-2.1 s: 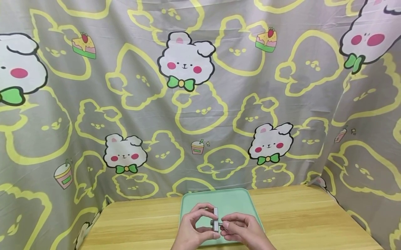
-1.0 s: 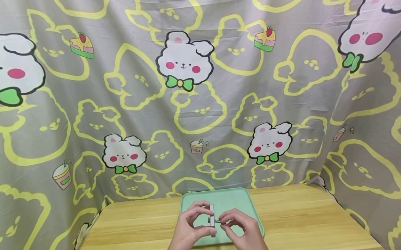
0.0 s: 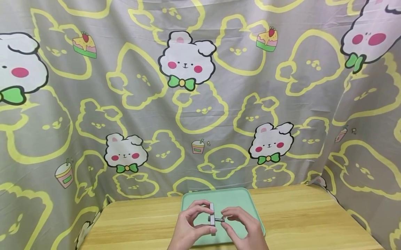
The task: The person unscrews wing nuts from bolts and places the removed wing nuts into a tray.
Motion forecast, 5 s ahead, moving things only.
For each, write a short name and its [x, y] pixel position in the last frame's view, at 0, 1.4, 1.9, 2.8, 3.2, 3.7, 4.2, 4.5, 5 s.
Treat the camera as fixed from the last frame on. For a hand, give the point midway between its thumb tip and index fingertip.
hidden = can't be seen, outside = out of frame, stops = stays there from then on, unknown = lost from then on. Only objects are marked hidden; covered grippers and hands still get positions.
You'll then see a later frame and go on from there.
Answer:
right hand: [222, 222] [223, 221] [222, 223] [222, 231] [222, 225] [223, 218] [224, 220] stops

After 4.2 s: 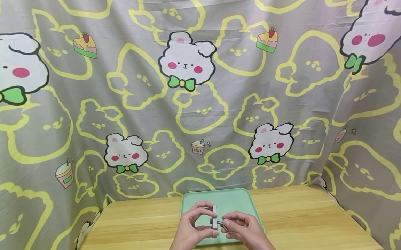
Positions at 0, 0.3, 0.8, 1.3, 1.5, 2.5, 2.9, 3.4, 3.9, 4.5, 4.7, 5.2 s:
right hand: [224, 220] [224, 221] [223, 223] [222, 228] [221, 229] [224, 218] [223, 221] [223, 221] [222, 223] [221, 230] [221, 230] [220, 226]

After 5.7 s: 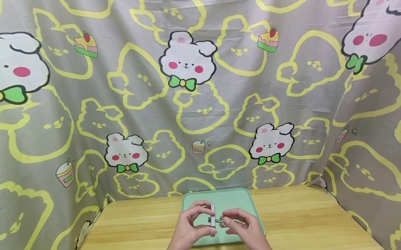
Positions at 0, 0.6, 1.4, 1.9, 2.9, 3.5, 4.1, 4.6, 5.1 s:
right hand: [224, 217] [224, 222] [222, 224] [221, 230] [223, 218] [224, 220] [223, 223] [221, 224] [222, 230]

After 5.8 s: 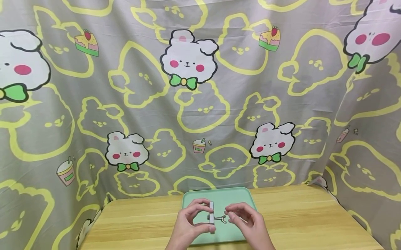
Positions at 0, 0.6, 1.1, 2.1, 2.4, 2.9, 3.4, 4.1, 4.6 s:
right hand: [228, 213] [226, 219] [226, 221] [223, 224] [223, 229] [223, 230] [228, 213] [225, 219] [225, 221]

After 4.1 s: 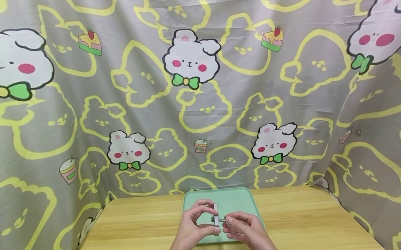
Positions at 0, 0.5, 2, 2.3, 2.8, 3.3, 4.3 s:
right hand: [226, 219] [226, 221] [225, 229] [229, 214] [228, 215] [228, 219] [225, 226]

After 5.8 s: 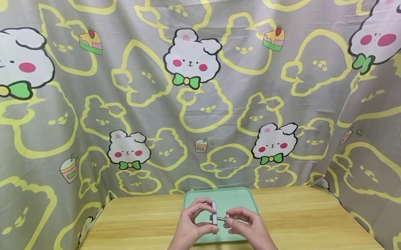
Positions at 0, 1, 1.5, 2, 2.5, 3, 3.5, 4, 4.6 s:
right hand: [227, 217] [226, 221] [225, 228] [225, 228] [229, 214] [226, 220] [228, 220] [227, 220] [226, 231]

